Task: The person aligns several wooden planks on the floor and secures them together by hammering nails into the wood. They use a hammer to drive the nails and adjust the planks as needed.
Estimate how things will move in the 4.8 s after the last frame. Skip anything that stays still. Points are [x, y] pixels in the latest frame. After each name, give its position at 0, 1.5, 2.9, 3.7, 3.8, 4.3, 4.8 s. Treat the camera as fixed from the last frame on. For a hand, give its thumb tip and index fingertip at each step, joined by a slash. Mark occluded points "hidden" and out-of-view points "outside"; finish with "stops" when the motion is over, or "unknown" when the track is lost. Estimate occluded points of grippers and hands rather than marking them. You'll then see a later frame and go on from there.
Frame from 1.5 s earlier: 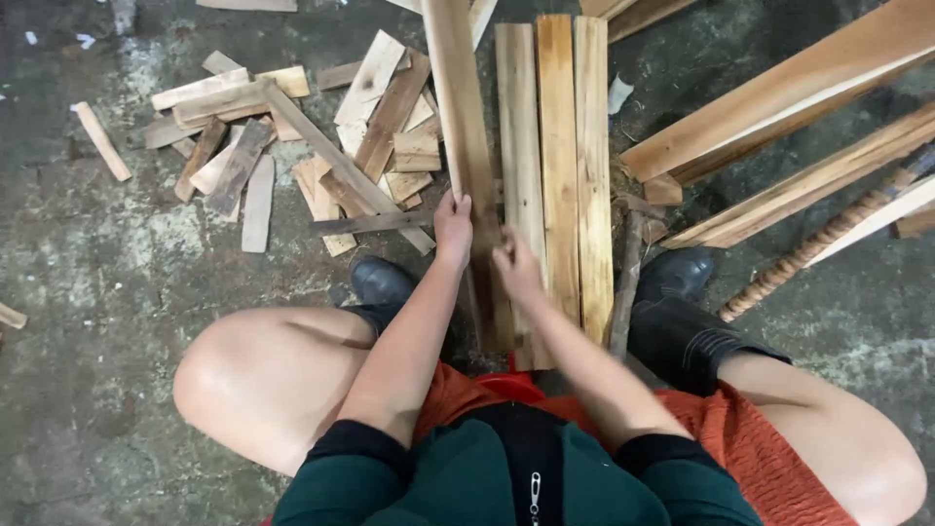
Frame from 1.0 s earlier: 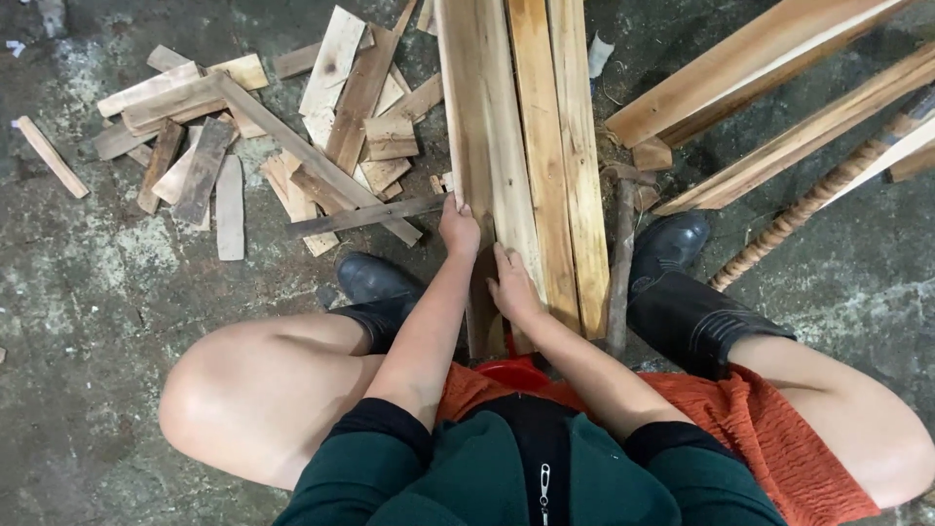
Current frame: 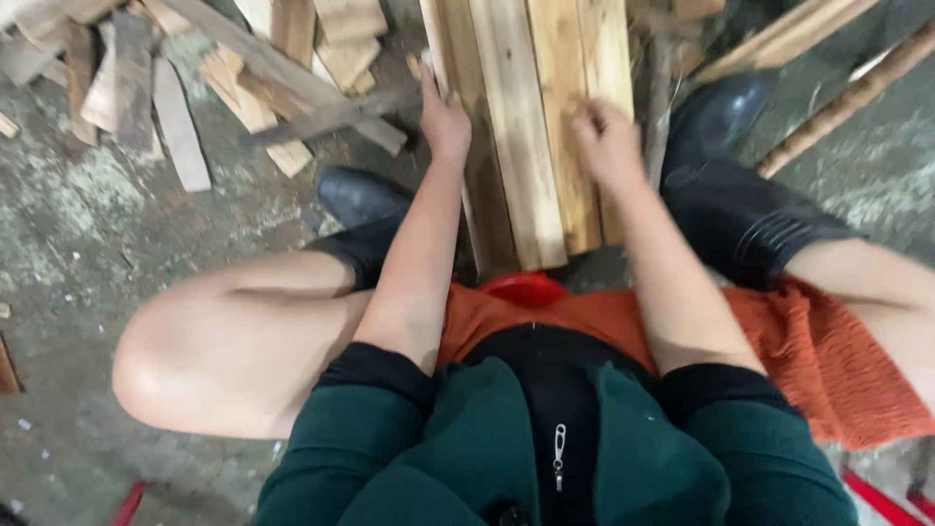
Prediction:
dark brown wooden plank: [470, 88] [468, 64] [475, 106] [475, 117] [473, 115] [473, 108] [465, 86]
left hand: [449, 96]/[421, 65] [472, 100]/[444, 98] [467, 98]/[458, 101] [462, 96]/[433, 93] [462, 96]/[433, 93] [464, 96]/[437, 96] [476, 94]/[457, 91]
right hand: [576, 116]/[579, 120] [542, 175]/[550, 129] [542, 174]/[546, 128] stops

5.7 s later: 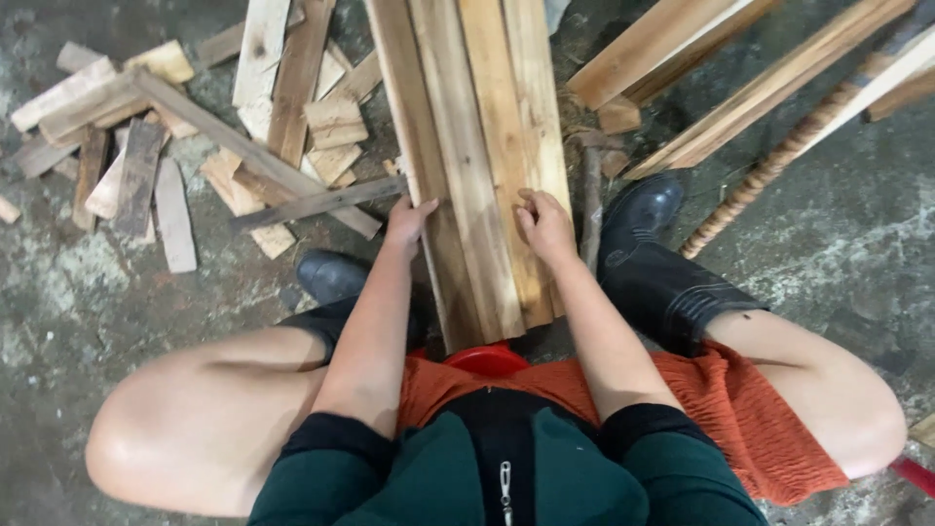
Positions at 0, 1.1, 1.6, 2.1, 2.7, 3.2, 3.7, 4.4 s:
round blue tin of nails: hidden hidden hidden [574, 23] [584, 69] [625, 118] [635, 111] [634, 115]
left hand: [441, 198]/[430, 197] [324, 266]/[305, 228] [319, 275]/[305, 229] [320, 276]/[312, 227] [315, 299]/[301, 240] [315, 309]/[309, 250] [318, 297]/[301, 245] [324, 288]/[303, 244]
right hand: [518, 210]/[520, 193] [552, 92]/[538, 67] [545, 93]/[534, 72] [571, 70]/[581, 52] [602, 106]/[592, 94] [647, 147]/[629, 141] [662, 132]/[633, 132] [645, 129]/[642, 125]

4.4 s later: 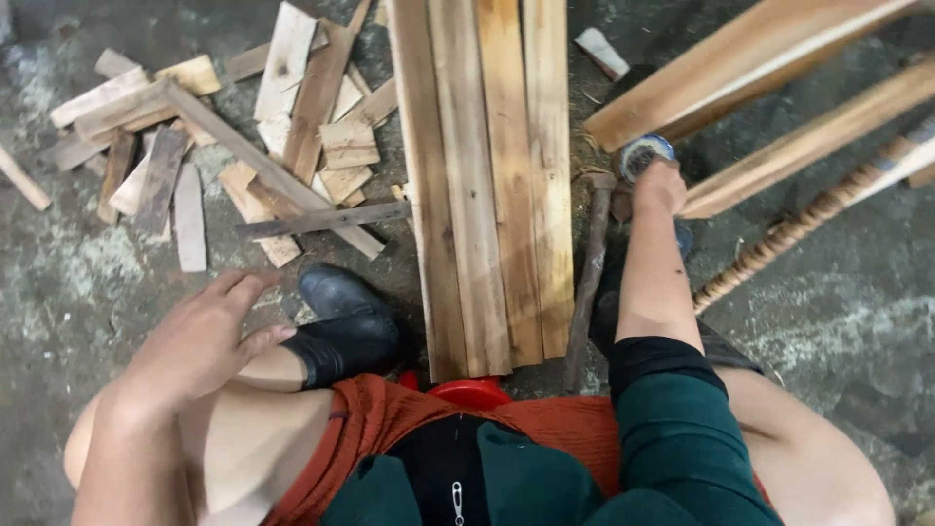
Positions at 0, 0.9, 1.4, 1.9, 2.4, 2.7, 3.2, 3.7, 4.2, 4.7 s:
left hand: [292, 327]/[281, 277] [295, 329]/[283, 276] [306, 341]/[301, 296] [384, 305]/[377, 274] [414, 218]/[399, 204] [418, 221]/[411, 203] [435, 218]/[412, 199] [436, 220]/[415, 195] [426, 215]/[417, 194] [418, 215]/[410, 195]
right hand: [660, 174]/[658, 169] [652, 166]/[656, 165] [576, 157]/[586, 148] [464, 189]/[468, 188] [506, 206]/[509, 206] [461, 208]/[464, 206] [470, 206]/[471, 205] [465, 207]/[465, 204] stops

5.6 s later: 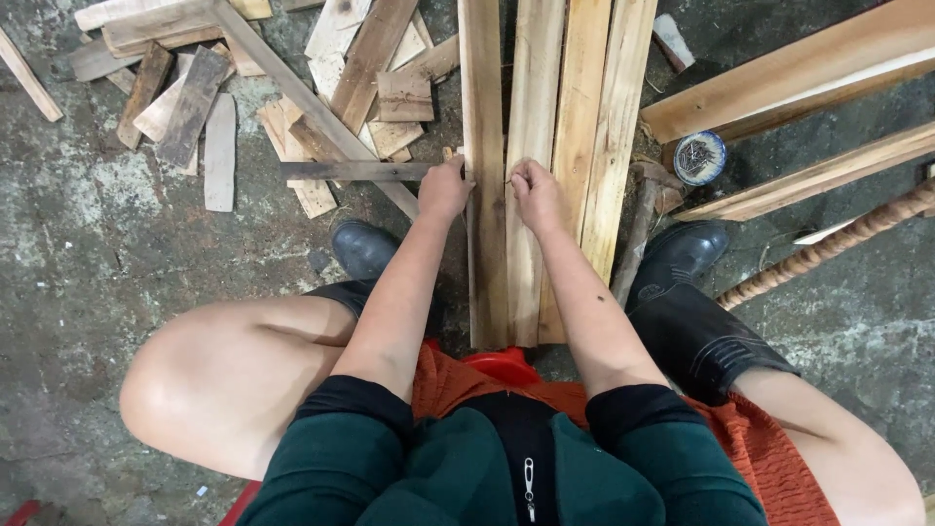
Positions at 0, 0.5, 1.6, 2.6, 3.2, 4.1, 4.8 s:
small metal nail: [508, 180] [508, 181] [509, 179] [514, 172] [496, 170] stops
left hand: [470, 183]/[462, 159] [469, 182]/[465, 157] [472, 182]/[465, 157] [471, 180]/[466, 156] [469, 179]/[466, 154] [492, 179]/[482, 177] [492, 171]/[486, 174]
right hand: [512, 176]/[511, 179] [514, 174]/[512, 178] [516, 172]/[513, 174] [519, 169]/[520, 170] [495, 168]/[499, 169] [494, 175]/[500, 173] [546, 174]/[557, 164]

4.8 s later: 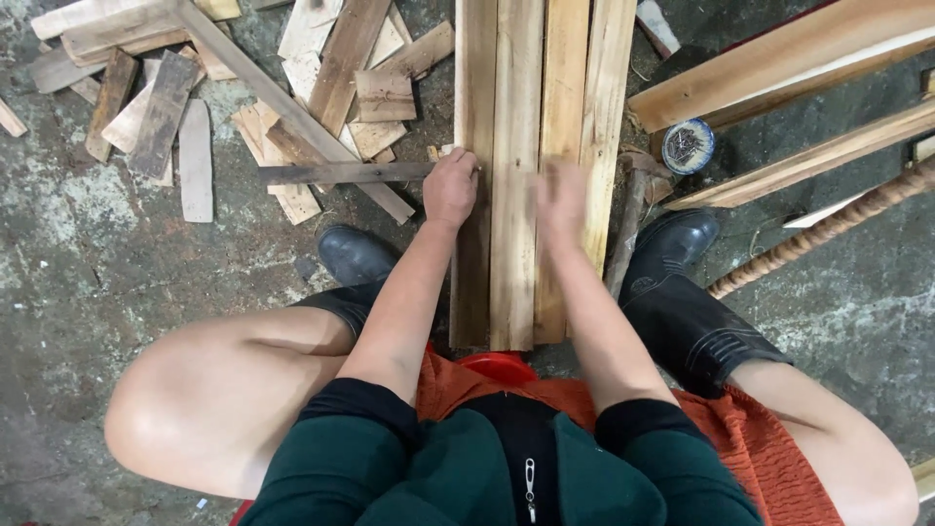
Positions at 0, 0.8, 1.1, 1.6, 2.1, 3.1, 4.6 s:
claw hammer with wooden handle: [627, 226] [624, 244] [631, 232] [553, 238] [541, 223] [528, 231] [580, 224]
left hand: [476, 170]/[470, 174] [477, 172]/[468, 172] [476, 174]/[468, 174] [478, 172]/[469, 172] [475, 172]/[469, 172] [472, 173]/[466, 173] [444, 156]/[419, 139]
right hand: [531, 172]/[542, 162] [615, 235]/[632, 230] [615, 235]/[639, 228] [549, 252]/[541, 233] [519, 236]/[538, 219] [508, 238]/[528, 222] [560, 224]/[577, 219]

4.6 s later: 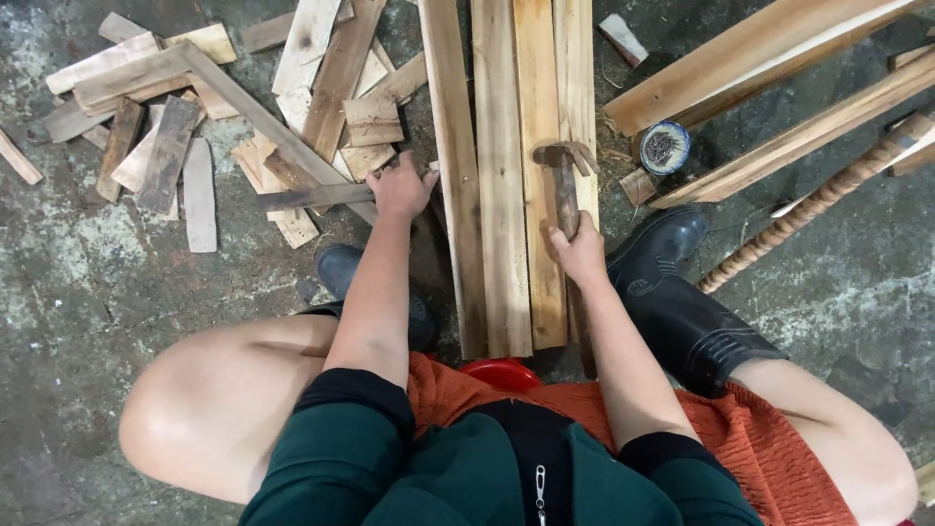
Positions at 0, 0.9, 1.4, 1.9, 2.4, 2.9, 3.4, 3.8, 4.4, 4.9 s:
dark brown wooden plank: [457, 164] [473, 162] [487, 163] [486, 160] [481, 156] [481, 156] [481, 157] [480, 157] [476, 161] [470, 162]
pale grey-beige wooden plank: [501, 161] [515, 160] [524, 162] [528, 168] stops
orange-tan wooden plank: [541, 146] [555, 152] [569, 154] [571, 166] stops
light yellow wooden plank: [580, 146] [601, 153] [604, 159] stops
thin dark grey wooden strip: [345, 193] [361, 197] [367, 189] stops
claw hammer with wooden handle: [568, 226] [568, 217] [554, 225] [551, 228] [533, 228] [548, 232] [547, 226] [541, 228] [532, 234] [533, 230]
left hand: [434, 173]/[410, 159] [452, 170]/[418, 155] [459, 172]/[435, 159] [500, 218]/[471, 214] [492, 223]/[476, 211] [489, 225]/[468, 212] [496, 227]/[478, 212] [500, 225]/[479, 215] [496, 222]/[476, 212] [483, 210]/[467, 207]
right hand: [549, 228]/[567, 223] [549, 217]/[567, 211] [526, 230]/[554, 216] [521, 235]/[552, 216] [510, 231]/[522, 218] [524, 240]/[532, 223] [526, 235]/[533, 215] [521, 239]/[536, 220] [524, 249]/[537, 230] [521, 249]/[535, 235]

